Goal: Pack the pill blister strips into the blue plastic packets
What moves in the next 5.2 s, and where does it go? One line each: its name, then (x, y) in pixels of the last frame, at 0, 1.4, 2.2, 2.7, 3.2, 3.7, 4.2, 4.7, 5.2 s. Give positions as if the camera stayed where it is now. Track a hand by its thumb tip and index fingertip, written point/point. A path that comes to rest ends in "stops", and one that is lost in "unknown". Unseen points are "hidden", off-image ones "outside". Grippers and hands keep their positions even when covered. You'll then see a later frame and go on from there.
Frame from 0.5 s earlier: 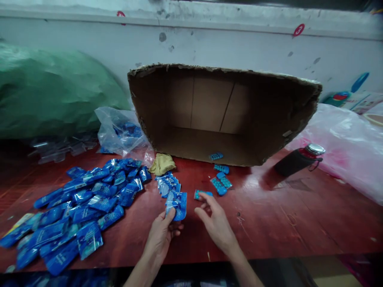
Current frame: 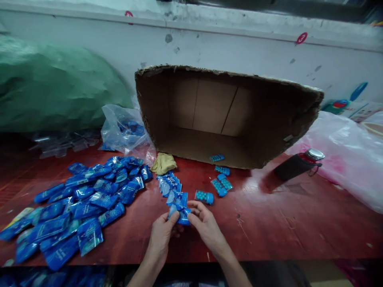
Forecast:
blue plastic packet: (181, 215) (179, 225) (175, 220) (175, 220) (179, 222) (178, 219) (180, 219) (182, 223) (184, 222)
teal pill blister strip: (204, 197) (201, 198) (190, 228) (192, 226) (194, 234) (187, 226) hidden hidden hidden
left hand: (179, 210)/(180, 216) (174, 219)/(176, 229) (170, 213)/(173, 222) (167, 211)/(171, 215) (171, 214)/(172, 220) (174, 212)/(175, 210) (178, 214)/(181, 211) (182, 220)/(188, 213) (184, 219)/(190, 214)
right hand: (189, 212)/(187, 205) (198, 206)/(197, 194) (190, 224)/(187, 225) (191, 229)/(184, 218) (190, 222)/(187, 219) (187, 230)/(183, 212) (185, 235)/(184, 214) (185, 249)/(187, 205) (189, 240)/(187, 205)

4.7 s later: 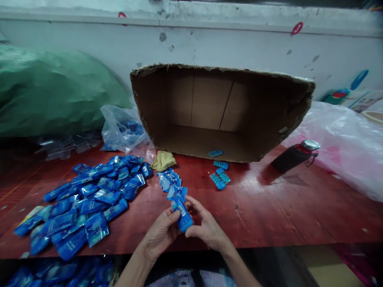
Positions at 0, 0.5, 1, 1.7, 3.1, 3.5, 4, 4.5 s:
blue plastic packet: (182, 214) (183, 214) (183, 212) hidden (131, 201) stops
blue plastic packet: (178, 193) (178, 193) (178, 193) (177, 195) (178, 199) (175, 203) (173, 202) (174, 197)
left hand: (182, 211)/(187, 205) (183, 211)/(189, 206) (187, 212)/(191, 212) (135, 190)/(142, 186) (171, 199)/(163, 192) (174, 196)/(174, 202) (175, 197)/(175, 201) (177, 193)/(179, 196)
right hand: (185, 237)/(185, 198) (188, 230)/(186, 198) (186, 227)/(186, 200) (181, 191)/(180, 184) (182, 193)/(179, 193) (179, 196)/(176, 193) (178, 194)/(178, 200) (179, 192)/(181, 201)

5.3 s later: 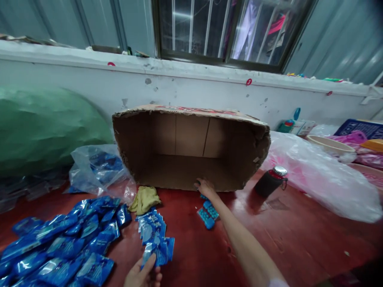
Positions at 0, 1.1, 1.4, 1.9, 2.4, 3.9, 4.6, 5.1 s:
blue plastic packet: (153, 254) (156, 256) (157, 259) (157, 261) (159, 261) (168, 273) (169, 275) (169, 281)
teal pill blister strip: (198, 184) (175, 254) (176, 262) (171, 268) (171, 266) hidden hidden hidden
left hand: (160, 251)/(155, 260) (156, 254)/(156, 263) (157, 258)/(157, 264) (161, 257)/(163, 256) (161, 258)/(163, 254) (172, 275)/(176, 267) (172, 277)/(178, 273) (175, 282)/(180, 280)
right hand: (196, 183)/(196, 180) (174, 249)/(174, 250) (175, 253)/(172, 255) (173, 260)/(171, 258) (172, 269)/(170, 256) outside/(170, 256) outside/(171, 262) outside/(172, 265)

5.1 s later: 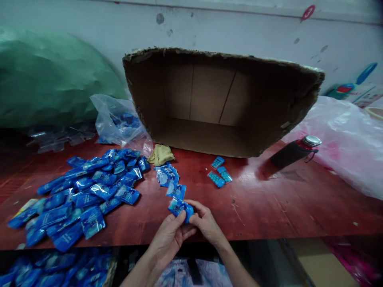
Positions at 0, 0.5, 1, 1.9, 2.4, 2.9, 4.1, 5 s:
blue plastic packet: (181, 210) (180, 210) (152, 199) (122, 179) stops
blue plastic packet: (176, 191) (176, 191) (176, 191) (171, 192) (178, 194) (184, 192) (172, 205) (170, 199)
teal pill blister strip: (216, 179) (216, 179) (216, 179) (216, 179) (216, 179) (216, 179) (212, 176) (183, 201)
left hand: (186, 211)/(190, 211) (185, 211)/(189, 210) (151, 196)/(159, 197) (171, 195)/(166, 192) (170, 182)/(168, 178) (168, 146)/(168, 149) (169, 201)/(170, 208) (165, 197)/(167, 202)
right hand: (187, 219)/(184, 201) (186, 219)/(182, 202) (180, 210)/(175, 199) (179, 195)/(179, 196) (178, 193)/(180, 197) (187, 190)/(190, 197) (207, 182)/(208, 177) (183, 202)/(181, 194)

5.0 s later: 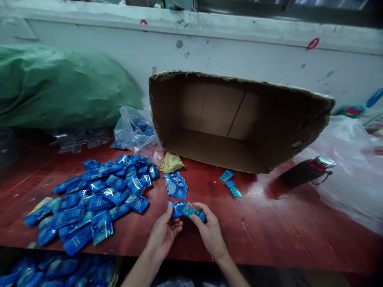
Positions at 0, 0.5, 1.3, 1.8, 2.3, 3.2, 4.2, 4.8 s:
blue plastic packet: (179, 210) (179, 211) (179, 211) (178, 210) (183, 212) (188, 220) hidden (124, 191)
left hand: (174, 207)/(176, 212) (175, 206)/(176, 211) (175, 206)/(175, 207) (174, 206)/(176, 206) (182, 209)/(181, 209) (186, 215)/(190, 211) (128, 193)/(143, 188) (177, 203)/(173, 202)
right hand: (193, 215)/(191, 206) (194, 218)/(187, 211) (196, 216)/(193, 209) (193, 218)/(193, 211) (193, 220)/(192, 211) (192, 241)/(189, 206) (190, 213)/(187, 203) (186, 198)/(184, 199)

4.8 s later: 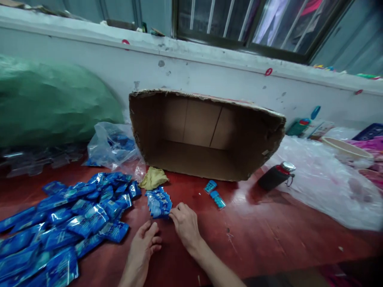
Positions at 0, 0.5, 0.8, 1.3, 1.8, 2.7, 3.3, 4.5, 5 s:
blue plastic packet: (162, 209) (164, 229) (164, 231) (165, 234) (165, 234) (163, 234) (158, 237) (160, 236) (163, 238)
teal pill blister strip: (218, 199) (218, 199) (218, 199) (218, 199) (202, 207) (183, 220) (178, 232) (171, 248) (172, 251)
left hand: (161, 223)/(156, 222) (165, 226)/(165, 227) (166, 226)/(166, 230) (166, 228)/(167, 234) (161, 229)/(162, 239) (159, 229)/(159, 240) (158, 230)/(158, 241) (165, 233)/(169, 230) (166, 231)/(169, 231)
right hand: (171, 215)/(169, 216) (168, 227)/(167, 232) (168, 227)/(166, 233) (173, 225)/(171, 240) (205, 212)/(202, 203) (184, 220)/(184, 210) (185, 237)/(185, 228) (175, 251)/(175, 242) (177, 254)/(177, 239)

